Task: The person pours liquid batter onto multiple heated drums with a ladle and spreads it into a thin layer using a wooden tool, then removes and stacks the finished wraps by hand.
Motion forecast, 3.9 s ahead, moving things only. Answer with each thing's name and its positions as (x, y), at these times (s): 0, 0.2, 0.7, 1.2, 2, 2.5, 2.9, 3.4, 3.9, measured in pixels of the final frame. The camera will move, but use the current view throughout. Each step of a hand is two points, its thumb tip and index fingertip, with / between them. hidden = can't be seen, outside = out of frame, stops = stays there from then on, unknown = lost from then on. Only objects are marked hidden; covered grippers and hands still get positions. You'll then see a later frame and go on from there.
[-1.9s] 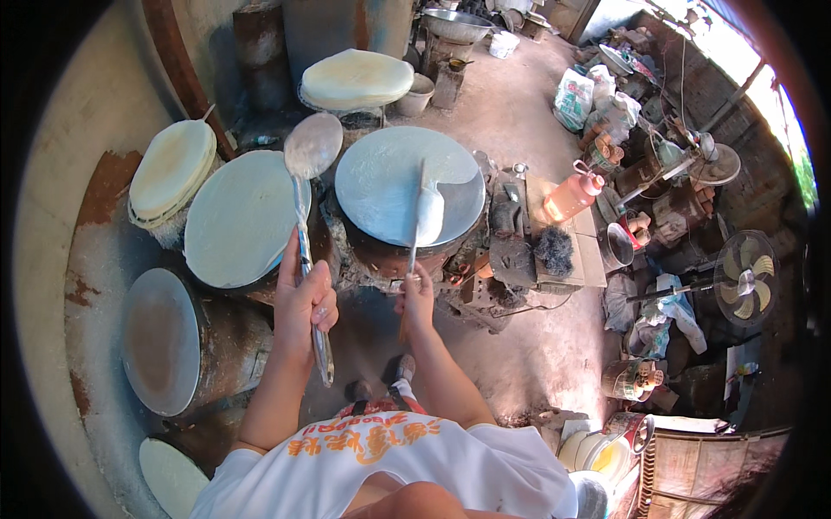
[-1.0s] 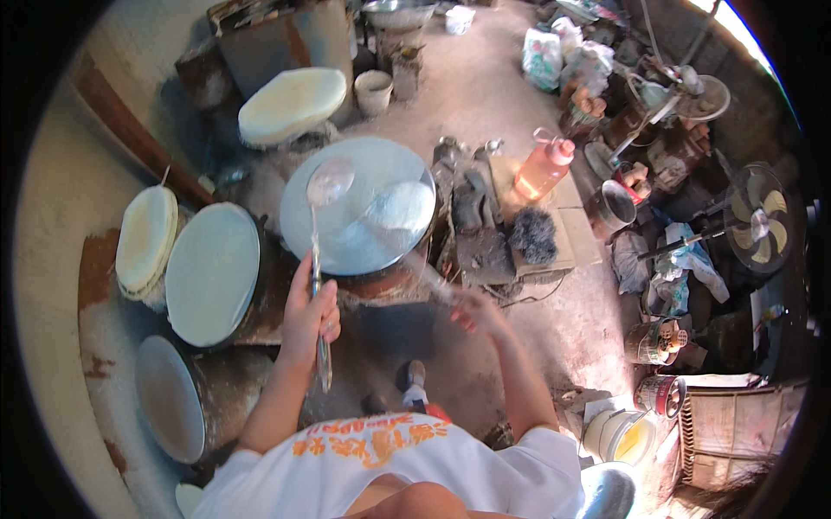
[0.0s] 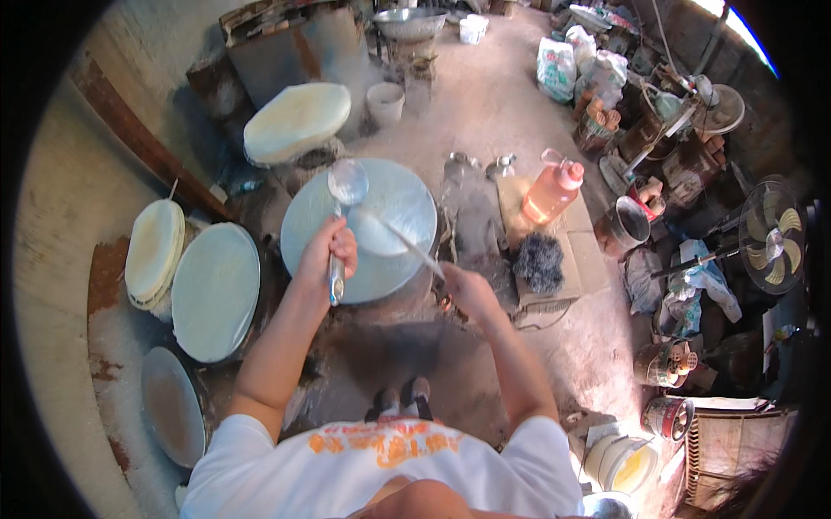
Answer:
metal ladle: (340, 223) (346, 237) (298, 285) (173, 385) (162, 393) (153, 397) (152, 409) (138, 443) (142, 464)
long flat wooden spreader: (413, 249) (432, 266) (392, 269) (409, 259) (199, 384) (175, 373) (176, 376) (159, 392) (158, 370)
left hand: (346, 223)/(340, 225) (357, 238)/(349, 241) (291, 289)/(285, 312) (169, 393)/(171, 413) (178, 409)/(163, 396) (166, 415)/(152, 401) (165, 419)/(153, 409) (146, 451)/(139, 444) (148, 468)/(142, 463)
right hand: (454, 286)/(447, 270) (449, 318)/(448, 304) (426, 319)/(426, 309) (429, 340)/(429, 323) (221, 410)/(213, 398) (213, 400)/(202, 393) (210, 400)/(201, 393) (191, 396)/(182, 393) (191, 373)/(181, 371)

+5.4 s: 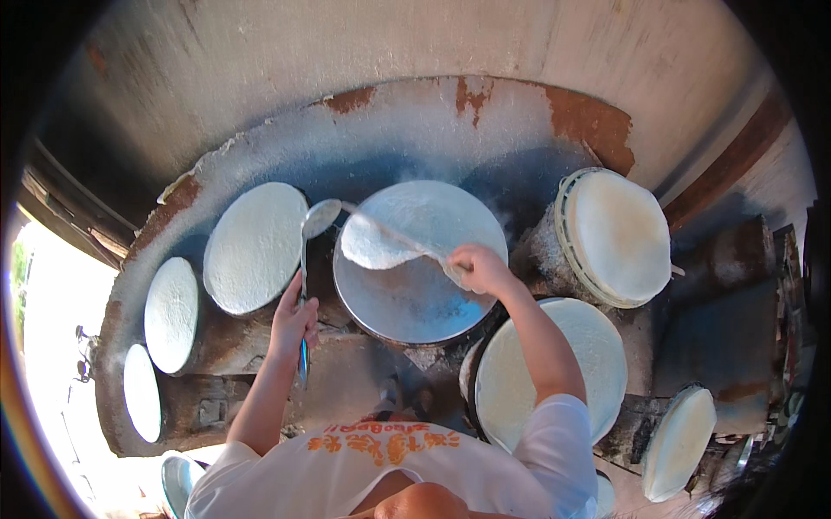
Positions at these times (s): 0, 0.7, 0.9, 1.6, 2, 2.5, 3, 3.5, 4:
metal ladle: (304, 272) (326, 315) (333, 316) (214, 280) (217, 280) (271, 284) (339, 291) (390, 289) (388, 254)
long flat wooden spreader: (405, 240) (421, 287) (460, 275) (351, 301) (367, 319) (453, 321) (401, 321) (496, 300) (447, 315)
left hand: (314, 302)/(300, 273) (333, 350)/(323, 317) (337, 356)/(331, 322) (223, 315)/(225, 275) (222, 320)/(227, 282) (268, 325)/(277, 282) (335, 331)/(347, 287) (377, 326)/(391, 283) (385, 256)/(394, 245)
right hand: (470, 270)/(460, 259) (488, 316)/(475, 301) (492, 330)/(484, 315) (336, 332)/(345, 326) (363, 338)/(371, 336) (432, 352)/(442, 340) (427, 381)/(429, 367) (468, 355)/(482, 340) (441, 375)/(455, 359)

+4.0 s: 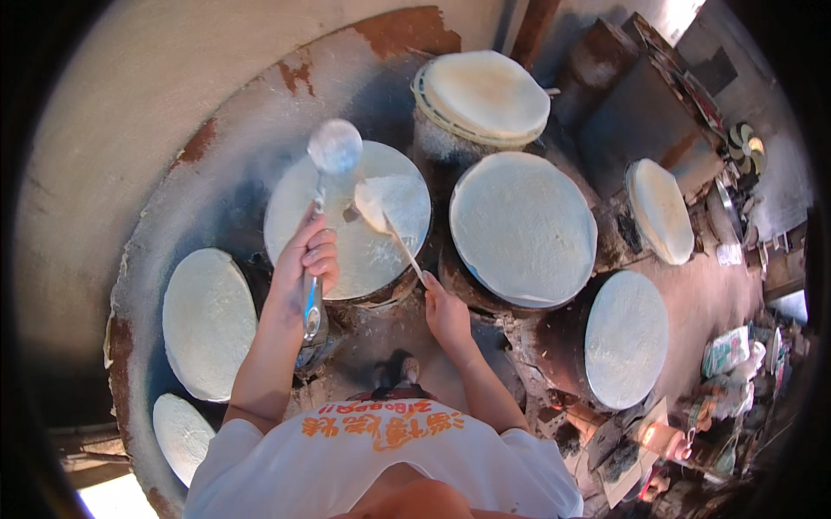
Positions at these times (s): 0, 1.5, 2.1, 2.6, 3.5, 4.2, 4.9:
metal ladle: (319, 214) outside outside outside outside outside hidden
long flat wooden spreader: (400, 243) (313, 392) (266, 516) (190, 276) (199, 198) (146, 225) (404, 107)
thin round wrap: (209, 324) (209, 324) (209, 324) (209, 324) (212, 319) (194, 332) (294, 278)
left hand: (317, 220)/(319, 206) outside outside (207, 419)/(192, 413) (161, 357)/(163, 361) (175, 417)/(174, 422) (154, 355)/(144, 344)
right hand: (436, 293)/(435, 271) (396, 404)/(382, 392) (307, 506)/(293, 497) (252, 339)/(250, 326) (237, 255)/(239, 248) (179, 250)/(176, 237) (450, 241)/(472, 232)

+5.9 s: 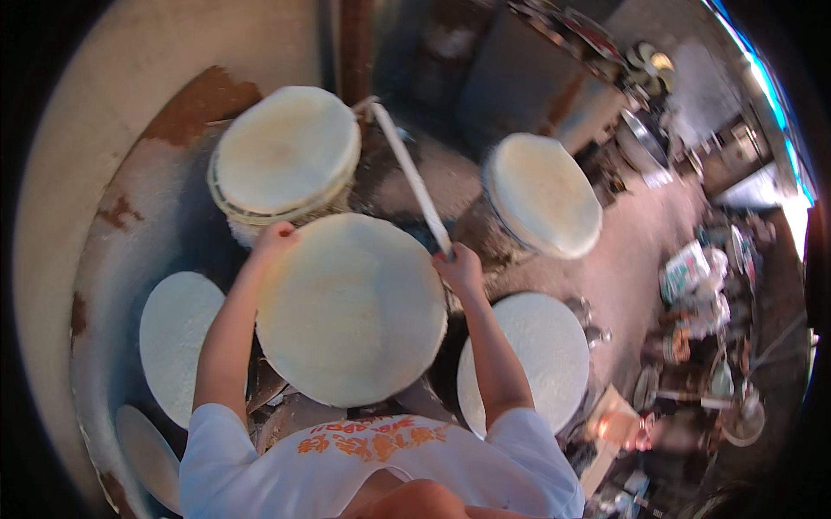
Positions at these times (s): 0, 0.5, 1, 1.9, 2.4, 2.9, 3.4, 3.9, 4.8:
long flat wooden spreader: (413, 179) (442, 157) (494, 189) (687, 192) (610, 204) (523, 255) (491, 337) (444, 365) (117, 433)
dark steel wool scrubber: hidden hidden hidden hidden (579, 458) (579, 458) (579, 458) (580, 437) (379, 241)
thin round wrap: (351, 309) (366, 345) (373, 387) (555, 189) (527, 195) hidden hidden hidden hidden
thin round wrap: (355, 321) (360, 337) (378, 384) (577, 190) (542, 193) (549, 196) stops
left hand: (299, 242)/(295, 241) (293, 318)/(294, 310) (308, 428)/(310, 426) (534, 208)/(538, 209) (503, 214)/(507, 212) (501, 348)/(496, 342) (478, 375)/(491, 365) (476, 438)/(488, 428) (217, 448)/(215, 436)
right hand: (435, 259)/(449, 259) (442, 275)/(444, 266) (481, 347)/(476, 332) (635, 241)/(641, 236) (576, 245)/(575, 240) (518, 332)/(526, 305) (600, 391)/(602, 384) (569, 443)/(581, 431) (370, 234)/(366, 220)

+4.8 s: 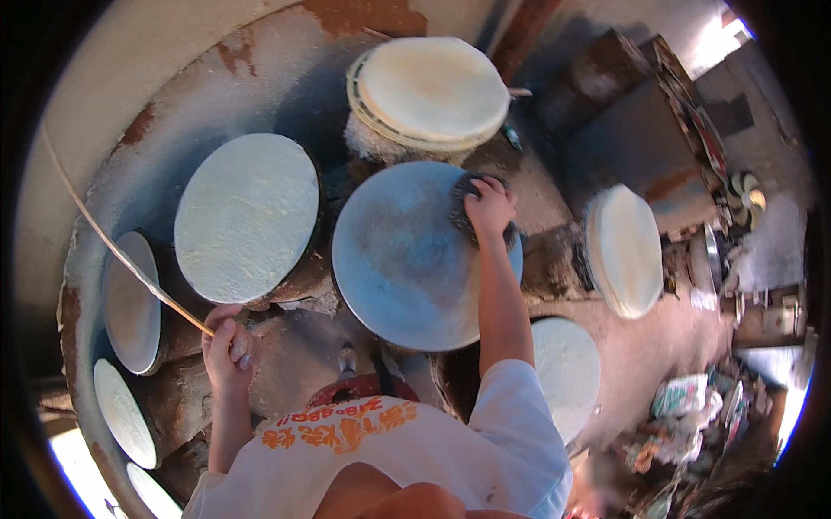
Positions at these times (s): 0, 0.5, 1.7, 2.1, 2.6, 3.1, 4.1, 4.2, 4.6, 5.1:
long flat wooden spreader: (117, 250) (98, 306) (98, 483) (77, 440) (153, 416) (388, 383) (148, 462) (146, 472) (145, 482) (128, 460)
dark steel wool scrubber: (478, 208) (438, 273) (138, 319) (168, 364) (474, 493) hidden hidden hidden hidden hidden
thin round wrap: (153, 493) (153, 493) (153, 493) (153, 493) (153, 493) (153, 493) (153, 493) (167, 508) (164, 509) (156, 509)
left hand: (227, 320)/(232, 307) (207, 358)/(209, 344) (125, 453)/(120, 444) (117, 433)/(113, 423) (231, 461)/(238, 451) (362, 476)/(364, 466) outside outside outside outside
right hand: (474, 197)/(475, 184) (435, 269)/(431, 252) (142, 329)/(136, 327) (175, 377)/(169, 377) (466, 496)/(473, 491) (499, 444)/(507, 434) (167, 455)/(161, 444) (160, 461)/(152, 453) (165, 481)/(160, 471) (154, 468)/(151, 460)

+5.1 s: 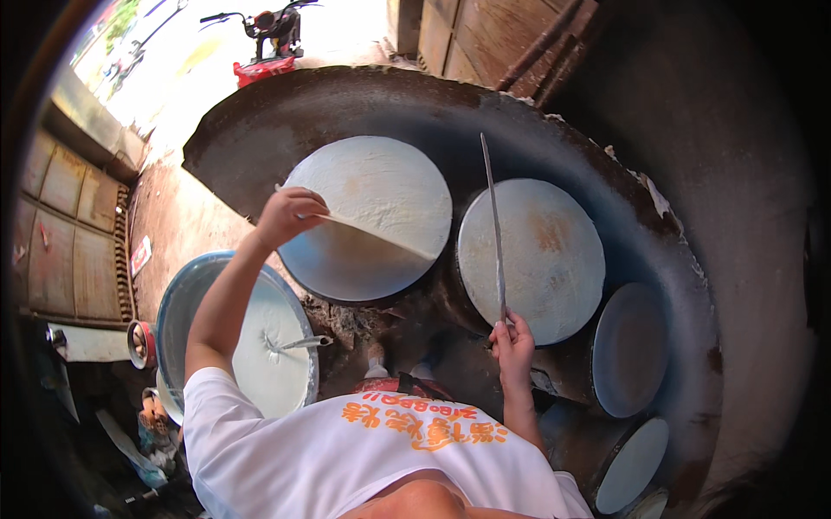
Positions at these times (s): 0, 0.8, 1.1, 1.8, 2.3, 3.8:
long flat wooden spreader: (497, 234) (532, 164) (614, 187) (595, 184) (584, 171) outside
thin round wrap: (373, 201) (393, 208) (502, 241) (519, 262) (555, 274) outside
thin round wrap: (532, 261) (532, 261) (532, 261) (540, 261) (546, 261) outside
left hand: (322, 221)/(324, 214) (333, 268)/(335, 262) (435, 314)/(462, 306) (552, 187)/(558, 181) (542, 192)/(541, 186) (644, 518)/outside
right hand: (497, 325)/(500, 312) (476, 228)/(484, 243) (564, 261)/(576, 266) (596, 252)/(603, 249) (599, 292)/(608, 287) outside

